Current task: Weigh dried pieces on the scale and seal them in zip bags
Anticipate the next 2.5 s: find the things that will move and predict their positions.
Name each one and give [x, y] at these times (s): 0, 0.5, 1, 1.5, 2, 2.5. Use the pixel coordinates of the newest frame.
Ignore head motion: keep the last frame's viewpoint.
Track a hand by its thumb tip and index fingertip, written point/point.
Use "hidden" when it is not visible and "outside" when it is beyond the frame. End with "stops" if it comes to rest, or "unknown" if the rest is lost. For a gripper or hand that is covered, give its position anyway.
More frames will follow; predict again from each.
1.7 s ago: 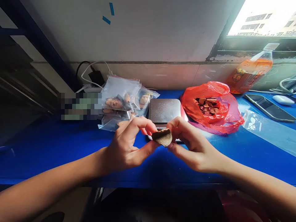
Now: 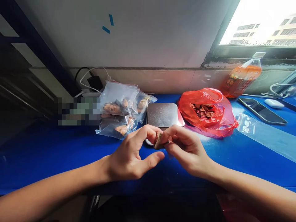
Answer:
brown dried peel piece: [159, 141] [159, 142] [159, 144] [159, 147] [162, 149] [163, 149]
left hand: [161, 152]/[155, 147] [159, 150]/[154, 151] [159, 154]/[154, 155] [157, 157]/[157, 159] [157, 155]/[155, 158] [157, 157]/[157, 162]
right hand: [165, 145]/[163, 147] [165, 152]/[167, 152] [167, 154]/[165, 157] [166, 157]/[164, 157] [167, 157]/[165, 156] [167, 155]/[167, 159]

